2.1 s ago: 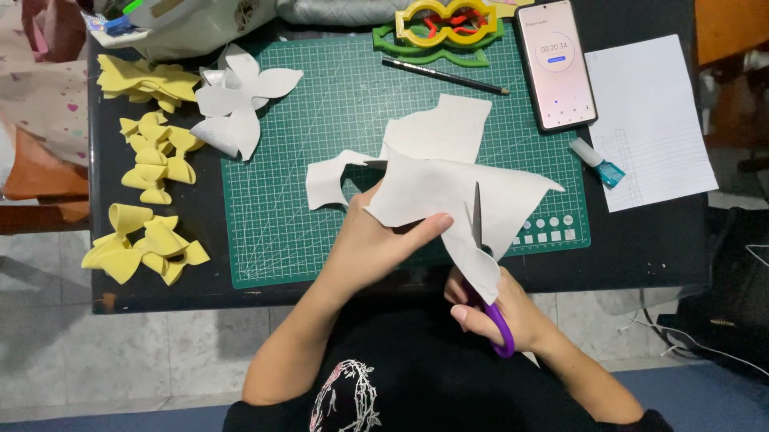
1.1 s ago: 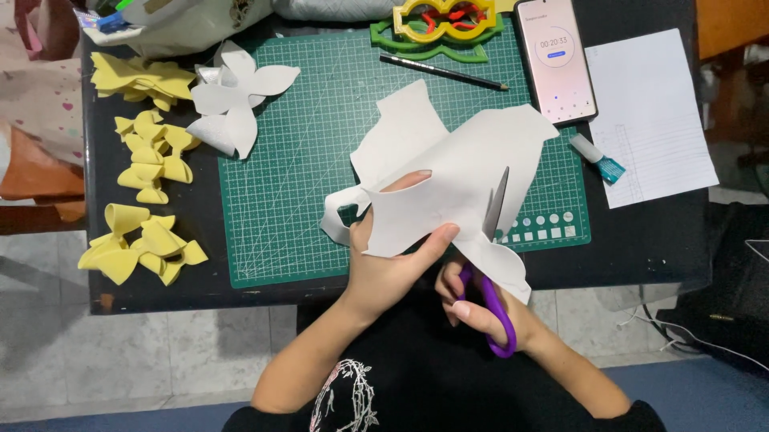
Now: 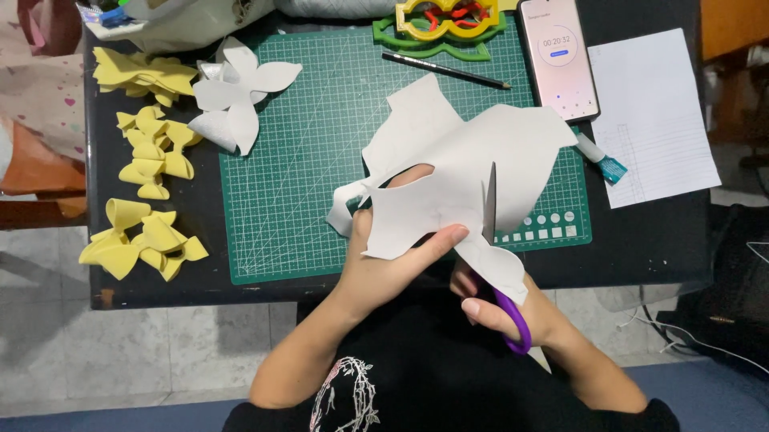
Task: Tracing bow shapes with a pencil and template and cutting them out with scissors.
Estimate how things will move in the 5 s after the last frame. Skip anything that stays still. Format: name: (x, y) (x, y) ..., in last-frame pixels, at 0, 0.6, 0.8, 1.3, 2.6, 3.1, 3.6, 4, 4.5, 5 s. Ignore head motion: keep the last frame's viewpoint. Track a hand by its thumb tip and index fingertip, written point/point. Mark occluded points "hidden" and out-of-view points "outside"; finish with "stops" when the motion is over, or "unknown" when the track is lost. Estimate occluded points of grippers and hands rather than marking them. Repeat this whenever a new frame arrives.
purple-handled scissors: (495, 274) (494, 257) (493, 257) (499, 269) stops
large white sheet: (454, 172) (461, 177) (462, 178) (460, 182) (464, 191) (469, 194) (470, 194) (455, 186) (451, 182) (457, 184)
left hand: (459, 233)/(428, 165) (457, 239)/(440, 167) (456, 239)/(443, 168) (457, 239)/(452, 179) (457, 238)/(466, 177) (462, 243)/(477, 185) (462, 245)/(474, 185) (457, 222)/(465, 162) (466, 238)/(476, 169) (467, 239)/(481, 160)
right hand: (460, 305)/(466, 297) (466, 314)/(484, 310) (468, 310)/(484, 311) (475, 313)/(494, 307) (479, 311)/(508, 307) (487, 308)/(502, 298) (494, 308)/(517, 298) (483, 309)/(497, 299) (489, 313)/(507, 306) (492, 311)/(510, 297)

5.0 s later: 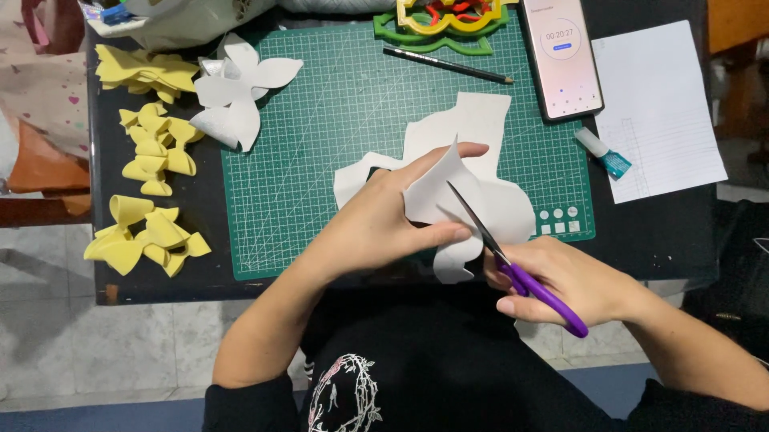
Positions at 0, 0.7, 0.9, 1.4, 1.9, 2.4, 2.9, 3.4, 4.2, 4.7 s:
purple-handled scissors: (503, 263) (504, 258) (504, 258) (494, 261) (480, 265) (481, 267) (478, 252) (484, 273) (457, 238) (461, 236)
large white sheet: (459, 178) (461, 180) (461, 180) (458, 174) (458, 172) (457, 173) (456, 166) (447, 161) (434, 164) (432, 164)
left hand: (469, 234)/(483, 154) (463, 237)/(480, 156) (464, 237)/(479, 158) (459, 223)/(452, 159) (457, 229)/(456, 157) (457, 229)/(456, 157) (462, 223)/(455, 229) (418, 183)/(411, 195) (406, 203)/(404, 215) (402, 201)/(398, 214)
right hand: (494, 307)/(513, 293) (501, 302)/(527, 289) (504, 300)/(530, 288) (479, 304)/(502, 295) (461, 303)/(475, 298) (454, 302)/(474, 302) (445, 288)/(464, 282) (480, 322)/(482, 308) (458, 288)/(464, 269) (457, 285)/(475, 264)

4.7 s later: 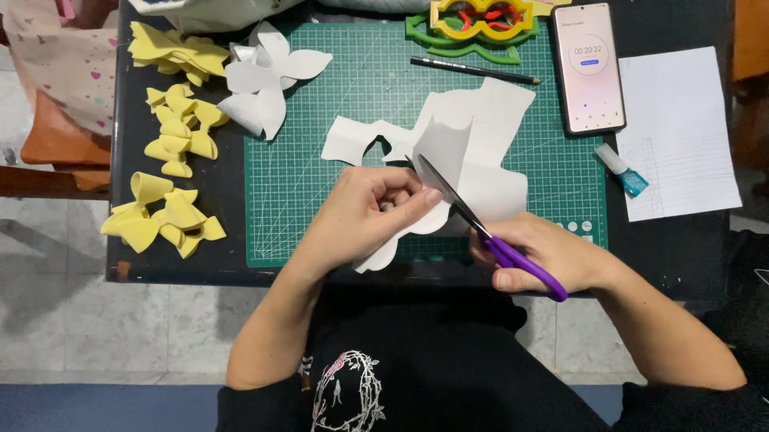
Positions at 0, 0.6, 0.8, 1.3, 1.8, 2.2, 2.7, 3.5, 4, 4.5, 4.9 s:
purple-handled scissors: (487, 236) (494, 241) (495, 241) (467, 226) (488, 236) (491, 230) (493, 225) (497, 218) (511, 276) (481, 246) (480, 247)
large white sheet: (466, 162) (467, 159) (469, 158) (469, 145) (482, 144) (493, 148) (501, 161) (479, 168) (485, 162) stops
white bow-shaped cutout: hidden hidden hidden (421, 155) (454, 135) (463, 120) (461, 141) (434, 151) (440, 158) (461, 142) (462, 142)
left hand: (433, 196)/(427, 209) (440, 199)/(433, 213) (435, 195)/(439, 207) (462, 196)/(446, 195) (453, 179)/(450, 183) (453, 161)/(451, 164) (474, 178)/(464, 195) (439, 180)/(437, 181) (439, 195)/(434, 200) (461, 204)/(454, 210) (466, 207)/(453, 216)
right hand: (482, 284)/(496, 265) (484, 291)/(510, 270) (481, 289)/(510, 272) (426, 269)/(450, 255) (460, 296)/(472, 265) (462, 287)/(482, 261) (472, 291)/(459, 263) (481, 272)/(472, 266) (522, 347)/(506, 322) (461, 315)/(461, 270) (457, 316)/(460, 268)

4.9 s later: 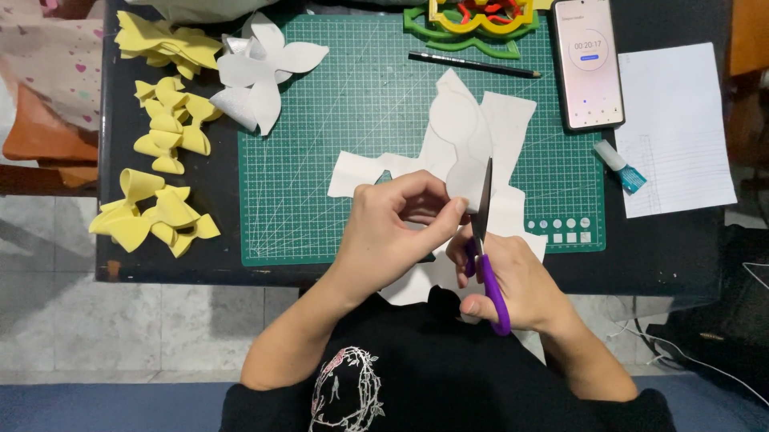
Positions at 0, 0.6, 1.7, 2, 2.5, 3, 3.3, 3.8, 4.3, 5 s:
purple-handled scissors: (479, 246) (484, 248) (489, 241) (490, 242) (492, 244) (492, 241) (494, 238) (500, 242) (500, 239) (504, 245)
white bow-shaped cutout: (463, 140) (462, 141) (464, 170) (466, 172) (465, 172) (451, 158) (458, 157) (460, 154) (472, 153) (475, 150)
left hand: (467, 207)/(453, 216) (465, 211)/(454, 218) (483, 208)/(481, 211) (480, 210)/(481, 211) (484, 211)/(483, 207) (481, 195)/(460, 172) (485, 204)/(462, 146) (485, 206)/(460, 150) (487, 209)/(456, 127) (485, 208)/(462, 121)
right hand: (457, 316)/(459, 267) (454, 309)/(468, 278) (459, 305)/(450, 274) (462, 310)/(452, 274) (464, 305)/(458, 282) (463, 298)/(463, 271) (479, 296)/(469, 269) (483, 299)/(482, 283) (488, 298)/(476, 272) (484, 302)/(493, 286)

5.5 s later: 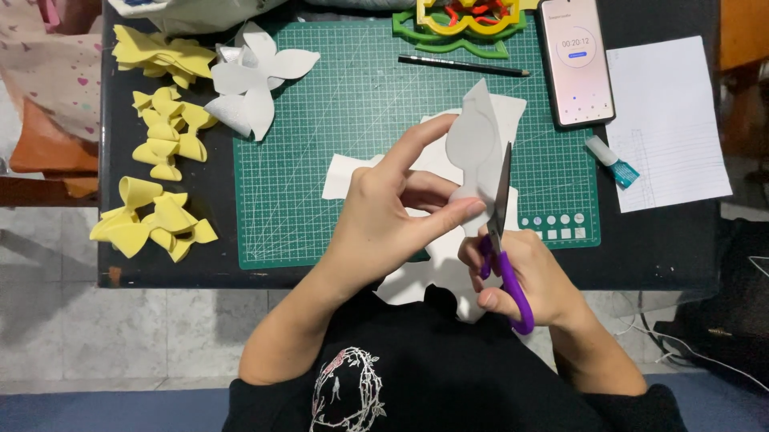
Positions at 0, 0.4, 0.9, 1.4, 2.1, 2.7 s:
white bow-shaped cutout: (476, 154) (476, 156) (495, 149) (496, 154) (501, 163) (494, 166)
left hand: (478, 207)/(459, 122) (475, 208)/(461, 118) (484, 202)/(470, 126) (486, 204)/(484, 198) (484, 203)/(483, 202) (480, 203)/(479, 204)
right hand: (484, 298)/(486, 277) (481, 302)/(494, 284) (474, 292)/(489, 279) (447, 288)/(468, 267) (449, 293)/(463, 263) (460, 296)/(472, 272)

